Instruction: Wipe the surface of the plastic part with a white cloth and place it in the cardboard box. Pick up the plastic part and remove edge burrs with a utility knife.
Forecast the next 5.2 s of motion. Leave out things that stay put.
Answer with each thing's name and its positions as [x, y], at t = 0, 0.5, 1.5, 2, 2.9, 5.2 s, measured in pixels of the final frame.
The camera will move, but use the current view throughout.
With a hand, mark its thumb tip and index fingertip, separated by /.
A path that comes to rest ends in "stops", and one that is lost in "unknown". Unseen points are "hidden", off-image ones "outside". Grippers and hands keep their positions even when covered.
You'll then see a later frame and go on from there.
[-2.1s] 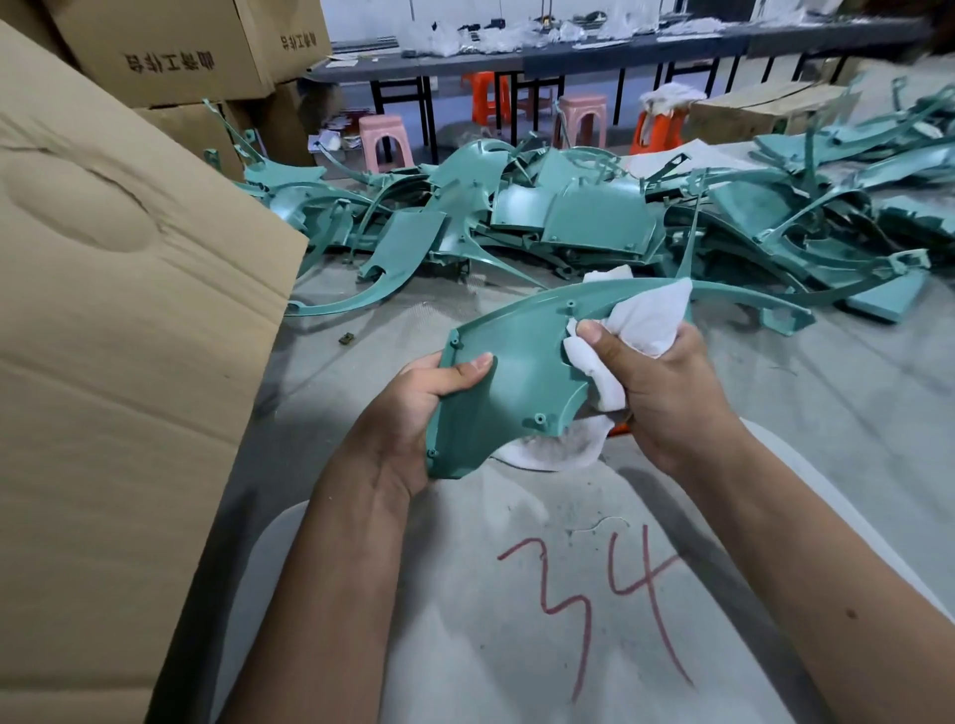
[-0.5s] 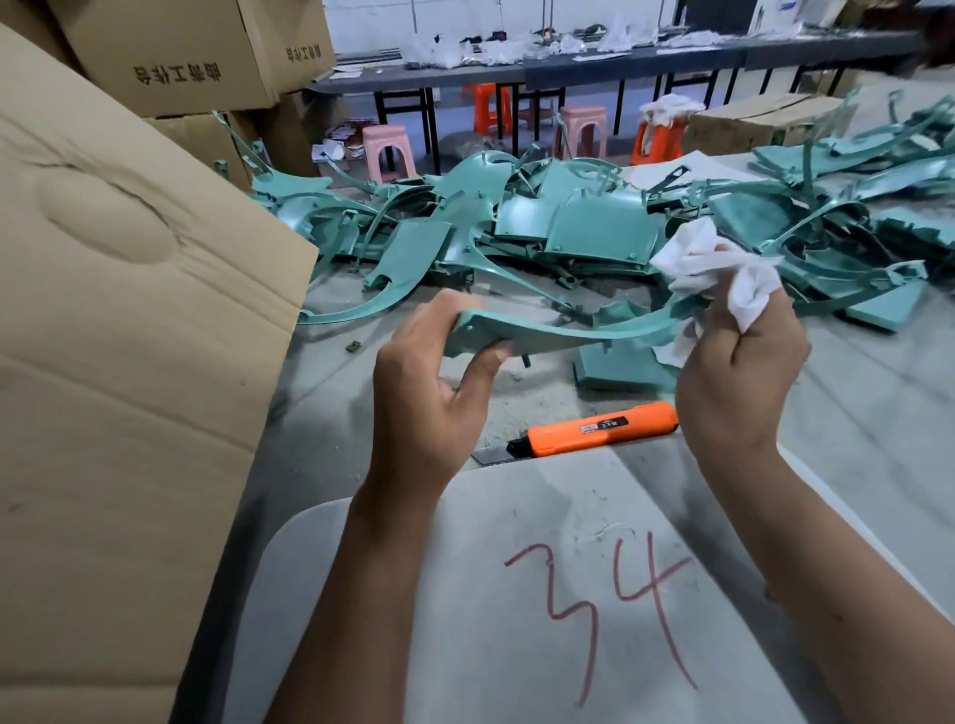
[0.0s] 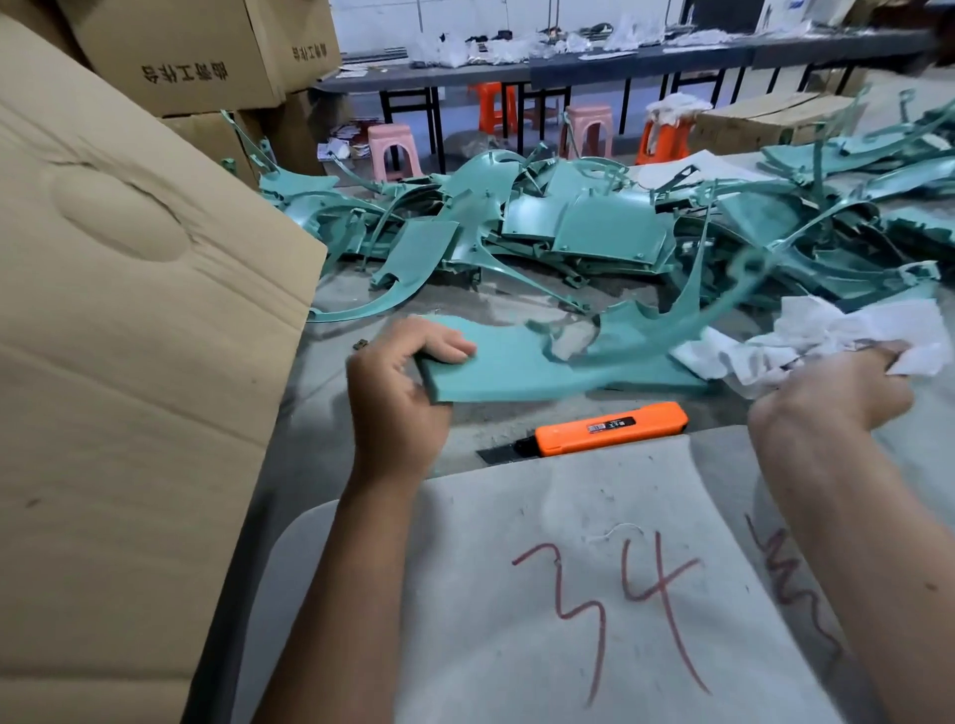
teal plastic part with curved arm: [530, 363] [608, 353] [464, 317] [536, 348] [488, 331] hidden
white cloth: [813, 337] [659, 283] [575, 333] [615, 313] [550, 346] hidden
left hand: [447, 369]/[456, 365] [521, 389]/[556, 372] [447, 387]/[440, 338] [494, 329]/[471, 344] [543, 374]/[549, 400] outside
right hand: [881, 333]/[855, 323] [689, 280]/[649, 304] [598, 328]/[587, 303] [588, 335]/[599, 313] [584, 330]/[556, 305] outside

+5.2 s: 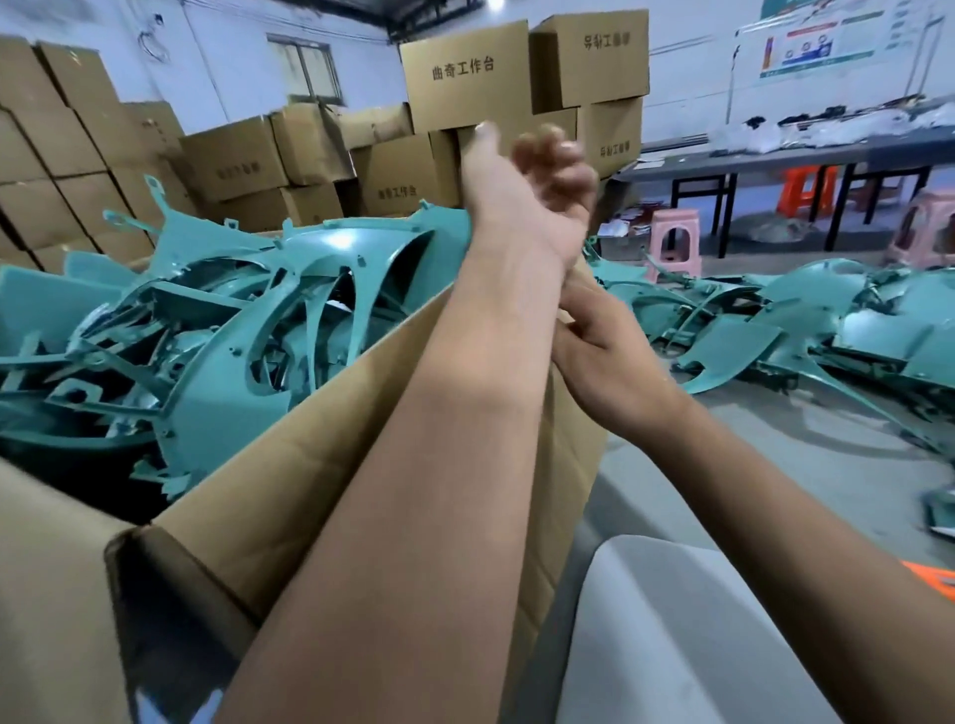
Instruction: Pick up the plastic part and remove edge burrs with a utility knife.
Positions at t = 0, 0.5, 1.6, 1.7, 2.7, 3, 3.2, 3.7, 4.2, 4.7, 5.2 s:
orange utility knife: [933, 579] [933, 579] outside outside outside outside outside outside [912, 530] [930, 525] outside
teal plastic part with curved arm: [731, 349] [731, 349] [924, 435] [925, 436] [839, 424] [779, 448] [819, 462] [832, 446] [775, 432] [774, 440] [784, 441]
left hand: [494, 138]/[531, 152] [709, 399]/[694, 384] [822, 440]/[823, 443] [809, 440]/[807, 445] [917, 472]/[855, 415] [755, 446]/[774, 434] [776, 438]/[785, 436] [850, 471]/[838, 462] [785, 457]/[788, 454] [791, 459]/[788, 456] [792, 455]/[797, 445]
right hand: [533, 316]/[511, 312] [724, 451]/[710, 446] [932, 522]/outside [904, 535]/outside outside/[895, 479] outside outside outside [860, 515]/[891, 551] [874, 510]/[900, 549] outside

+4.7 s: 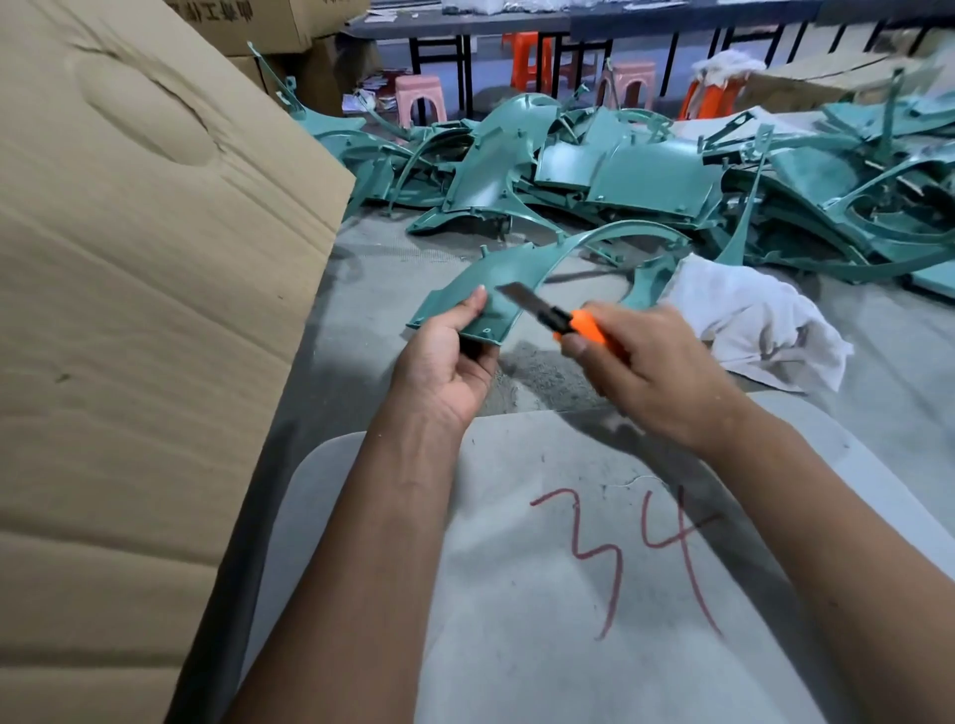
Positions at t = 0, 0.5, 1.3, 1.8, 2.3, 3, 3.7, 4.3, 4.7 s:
orange utility knife: [586, 328] [689, 272] [571, 330] [635, 280] [722, 294] [632, 330] [611, 344] [620, 343] [602, 360]
teal plastic part with curved arm: [492, 288] [501, 285] [468, 280] [482, 278] [461, 252] [492, 341] [503, 354] [497, 356] [481, 352]
left hand: [494, 300]/[491, 297] [492, 295]/[495, 282] [472, 291]/[463, 280] [475, 288]/[480, 277] [449, 280]/[452, 246] [455, 333]/[486, 332] [469, 345]/[489, 345] [459, 343]/[485, 343] [448, 333]/[475, 341]
right hand: [561, 332]/[585, 365] [675, 266]/[687, 312] [553, 334]/[573, 345] [617, 282]/[625, 313] [721, 285]/[725, 316] [626, 330]/[639, 338] [607, 346]/[596, 335] [611, 343]/[598, 337] [599, 365]/[572, 350]

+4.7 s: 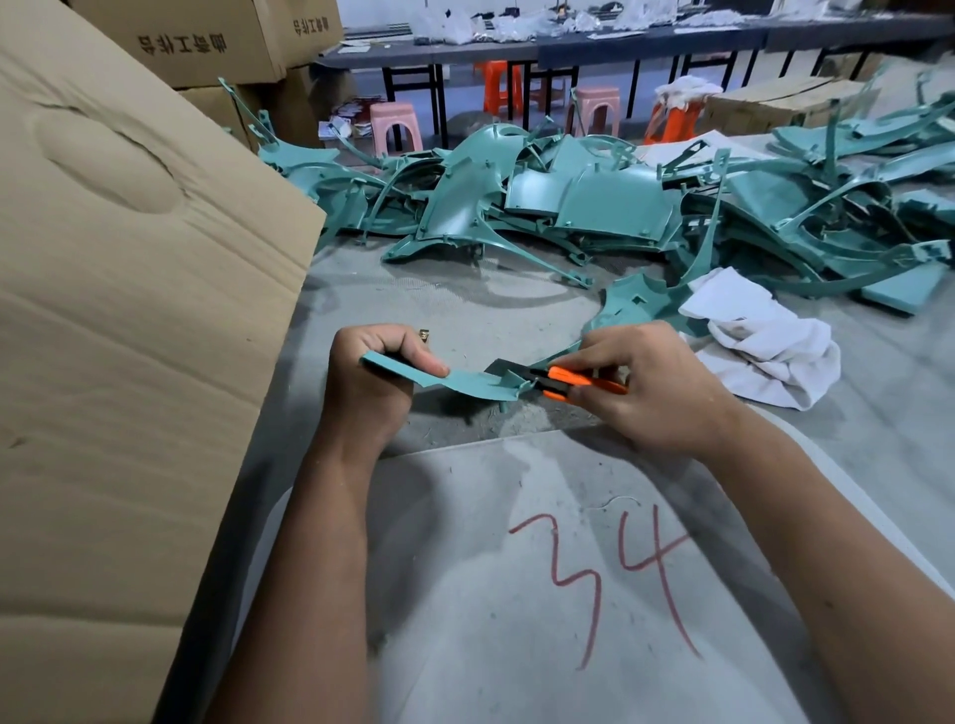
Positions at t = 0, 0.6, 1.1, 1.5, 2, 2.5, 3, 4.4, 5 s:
orange utility knife: [575, 384] [578, 371] [581, 366] [585, 368] [558, 358] [592, 315] [575, 325] [565, 317] [601, 303]
teal plastic part with curved arm: [455, 382] [455, 384] [450, 384] [440, 366] [444, 355] [489, 329] [498, 326] [490, 320] [507, 300]
left hand: [422, 364]/[448, 372] [418, 374]/[444, 376] [415, 379]/[442, 375] [389, 369]/[426, 360] [393, 373]/[423, 356] [491, 334]/[487, 321] [500, 328]/[502, 335] [494, 312]/[487, 336] [516, 303]/[527, 329]
right hand: [572, 388]/[545, 375] [575, 378]/[554, 358] [581, 373]/[555, 356] [587, 376]/[566, 358] [553, 359]/[530, 333] [581, 310]/[576, 316] [560, 317]/[574, 333] [557, 311]/[567, 328] [600, 295]/[593, 311]

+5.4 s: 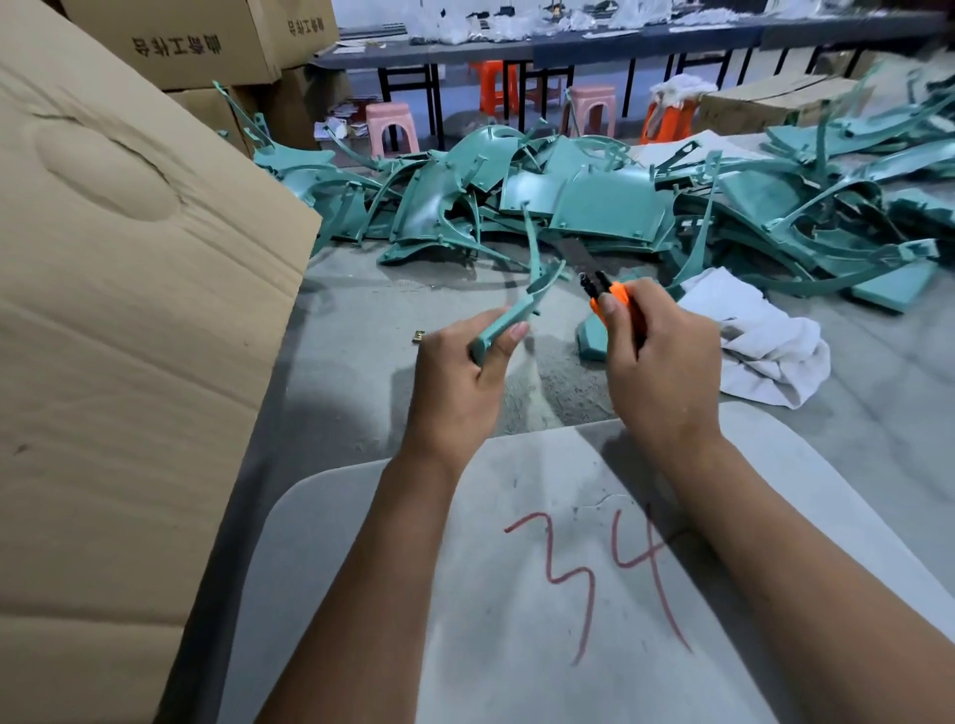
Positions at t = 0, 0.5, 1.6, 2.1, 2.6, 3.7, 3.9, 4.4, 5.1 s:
orange utility knife: [610, 300] [608, 307] [677, 287] [587, 358] [575, 316] [617, 305] [554, 349] [531, 364] [609, 312]
teal plastic part with curved arm: [513, 313] [457, 326] [436, 314] [483, 340] [495, 309] [479, 273] [451, 280] [448, 279] [483, 289]
left hand: [518, 315]/[525, 336] [432, 300]/[430, 285] [408, 296]/[422, 285] [485, 357]/[487, 332] [467, 329]/[477, 315] [456, 315]/[454, 298] [438, 311]/[433, 299] [440, 308]/[427, 290] [464, 319]/[459, 292]
right hand: [612, 294]/[614, 322] [599, 301]/[609, 324] [683, 289]/[680, 296] [574, 327]/[560, 324] [556, 323]/[559, 296] [588, 299]/[597, 321] [524, 347]/[556, 365] [507, 366]/[547, 383] [589, 304]/[618, 336]

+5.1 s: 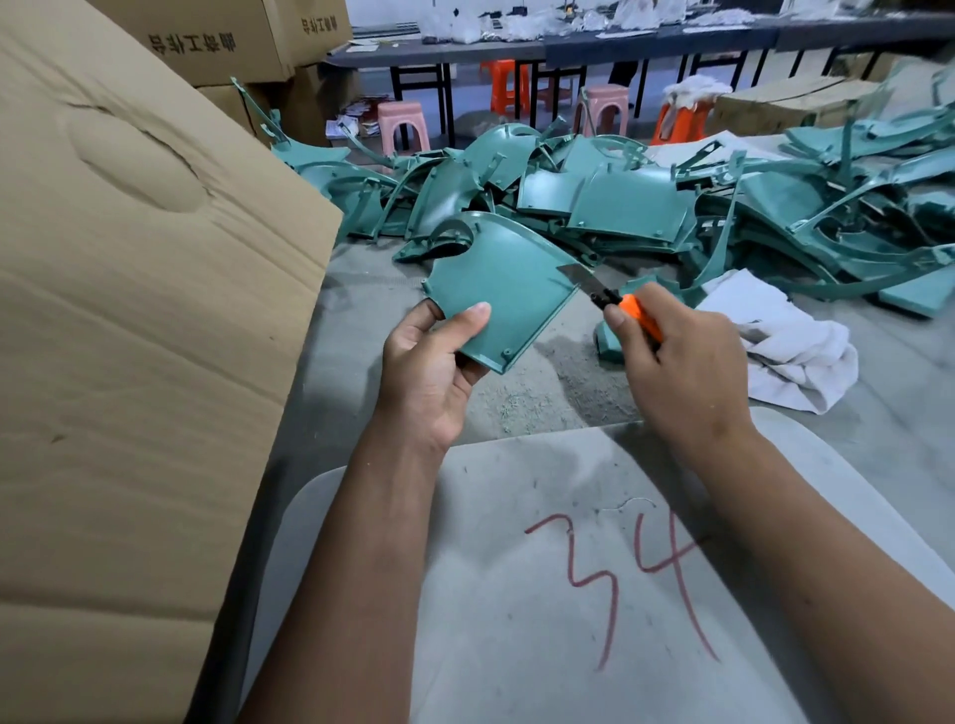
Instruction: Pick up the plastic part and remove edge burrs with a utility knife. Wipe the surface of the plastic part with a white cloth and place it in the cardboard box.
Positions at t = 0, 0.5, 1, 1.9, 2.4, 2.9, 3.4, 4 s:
white cloth: [786, 340] [786, 340] [786, 340] [786, 340] [786, 340] [778, 318] [745, 277] [629, 324]
orange utility knife: [633, 312] [585, 338] [654, 308] [651, 319] [623, 348] [594, 385] stops
teal plastic part with curved arm: [504, 287] [525, 288] [499, 297] [493, 371] [423, 311] [562, 310] [567, 313] [498, 247]
left hand: [485, 317]/[480, 290] [499, 326]/[498, 306] [464, 325]/[472, 300] [439, 306]/[459, 344] [376, 290]/[397, 304] [532, 341]/[530, 323] [542, 356]/[540, 319] [559, 334]/[537, 291]
right hand: [613, 303]/[642, 337] [562, 331]/[597, 359] [635, 298]/[662, 332] [625, 300]/[662, 353] [594, 339]/[613, 339] [700, 336]/[742, 288] [750, 325]/[730, 277] [555, 326]/[586, 334]

